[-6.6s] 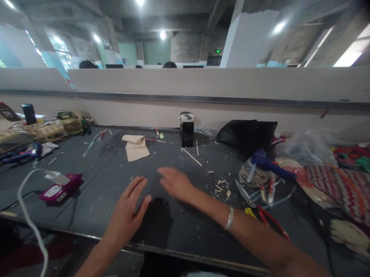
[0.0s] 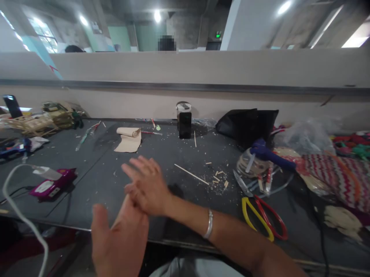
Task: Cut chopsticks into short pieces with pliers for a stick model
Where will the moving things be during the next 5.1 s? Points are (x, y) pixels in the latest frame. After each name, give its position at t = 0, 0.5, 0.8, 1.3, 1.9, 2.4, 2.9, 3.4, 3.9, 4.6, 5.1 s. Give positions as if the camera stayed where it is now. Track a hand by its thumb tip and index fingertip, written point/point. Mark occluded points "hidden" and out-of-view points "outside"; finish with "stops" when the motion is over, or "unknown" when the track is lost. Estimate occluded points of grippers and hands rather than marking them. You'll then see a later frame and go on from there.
long wooden chopstick: (191, 174) (187, 175) (190, 162) (180, 162) (182, 158) (182, 161) (182, 160) (178, 161) (189, 159) (178, 161) (177, 164)
left hand: (106, 207)/(144, 182) (176, 166)/(178, 165) (177, 156)/(177, 156) (179, 157)/(177, 157) (184, 162)/(185, 161) (186, 164)/(184, 166) (184, 162)/(185, 164) (179, 160)/(183, 160) (185, 165)/(185, 164) (173, 155)/(173, 154) (173, 155)/(175, 154)
right hand: (122, 191)/(122, 168) (207, 178)/(204, 182) (204, 172)/(201, 175) (189, 170)/(183, 176) (188, 176)/(185, 182) (184, 178)/(181, 187) (186, 178)/(184, 186) (191, 172)/(190, 182) (197, 168)/(198, 161) (191, 171)/(188, 174) (186, 177)/(184, 184)

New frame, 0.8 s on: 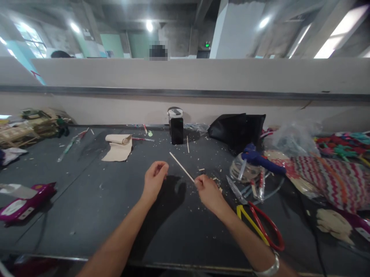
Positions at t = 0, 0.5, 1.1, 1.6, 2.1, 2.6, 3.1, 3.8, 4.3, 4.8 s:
long wooden chopstick: (183, 169) (172, 171) (174, 167) (174, 169) (174, 169) (170, 170) (182, 168) (170, 170) (169, 173) (171, 173)
left hand: (169, 165)/(169, 164) (171, 166)/(169, 165) (176, 172)/(178, 170) (178, 174)/(176, 175) (176, 171)/(177, 173) (171, 169)/(174, 169) (177, 174)/(177, 173) (164, 164)/(164, 163) (165, 165)/(166, 163) (164, 164)/(164, 156)
right hand: (198, 180)/(195, 184) (182, 180)/(176, 186) (180, 186)/(178, 192) (176, 189)/(174, 199) (178, 189)/(176, 197) (183, 182)/(183, 193) (189, 178)/(191, 170) (183, 181)/(181, 184) (178, 187)/(177, 194) (180, 189)/(183, 193)

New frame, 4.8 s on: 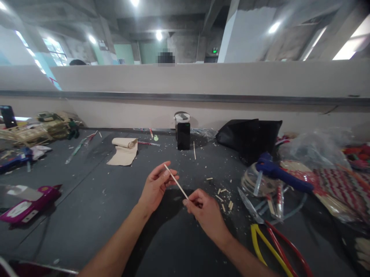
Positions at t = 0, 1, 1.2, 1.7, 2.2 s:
long wooden chopstick: (176, 182) (176, 181) (177, 183) (171, 178) (168, 175)
left hand: (169, 173)/(169, 164) (166, 171)/(168, 168) (165, 170)/(166, 169) (169, 171)/(171, 171) (164, 168)/(163, 170)
right hand: (185, 200)/(189, 205) (189, 196)/(187, 206) (190, 195)/(186, 204) (190, 193)/(185, 200) (193, 191)/(188, 192)

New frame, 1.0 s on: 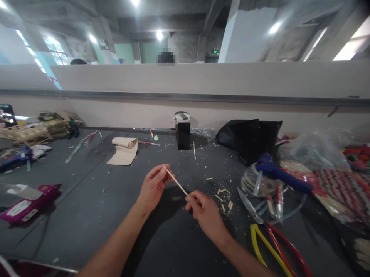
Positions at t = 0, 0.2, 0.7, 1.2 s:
long wooden chopstick: (176, 181) (177, 182) (171, 178) (167, 175)
right hand: (189, 196)/(187, 205) (190, 195)/(185, 204) (190, 193)/(185, 200) (193, 191)/(188, 192)

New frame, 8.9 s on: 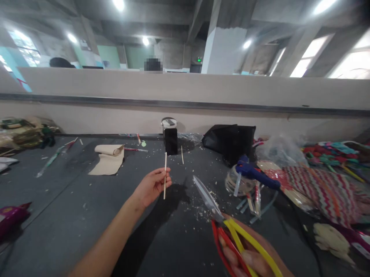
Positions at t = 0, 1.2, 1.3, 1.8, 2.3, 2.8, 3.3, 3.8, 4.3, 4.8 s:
long wooden chopstick: (165, 176) (167, 180) (166, 179) (166, 180) (160, 172) (168, 176) (171, 178) (170, 179) (159, 189) (159, 186)
shears with red and yellow handles: (223, 222) (194, 191) (193, 191) (192, 194) (196, 192) (193, 194) (193, 193) (194, 194) (186, 201) (190, 196)
left hand: (168, 173)/(169, 170) (166, 177)/(167, 177) (165, 177)/(167, 176) (166, 178)/(169, 177) (162, 175)/(166, 172) (167, 179)/(172, 175) (170, 182)/(175, 177) (171, 182)/(175, 176) (173, 186)/(177, 188) (175, 186)/(179, 183)
right hand: (239, 247)/(218, 222) (184, 196)/(188, 185) (184, 196)/(187, 185) (183, 198)/(186, 187) (189, 193)/(190, 181) (187, 194)/(189, 180) (189, 192)/(189, 180) (192, 194)/(187, 184) (190, 203)/(180, 188) (191, 197)/(185, 188)

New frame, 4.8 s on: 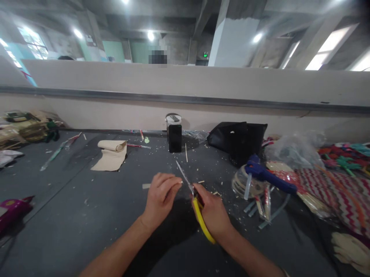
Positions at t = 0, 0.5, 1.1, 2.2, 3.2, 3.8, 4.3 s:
long wooden chopstick: (162, 185) (175, 170) (183, 175) (155, 177) (168, 187) stops
shears with red and yellow handles: (195, 197) (207, 188) (218, 184) (200, 193) (191, 203) stops
left hand: (179, 185)/(184, 183) (155, 168)/(159, 167) (165, 173)/(165, 169) (167, 175)/(170, 171) (177, 186)/(181, 187) (179, 187)/(184, 186) (179, 187)/(184, 185)
right hand: (196, 197)/(189, 188) (198, 186)/(197, 178) (207, 180)/(210, 172) (192, 191)/(192, 181) (194, 206)/(185, 184) stops

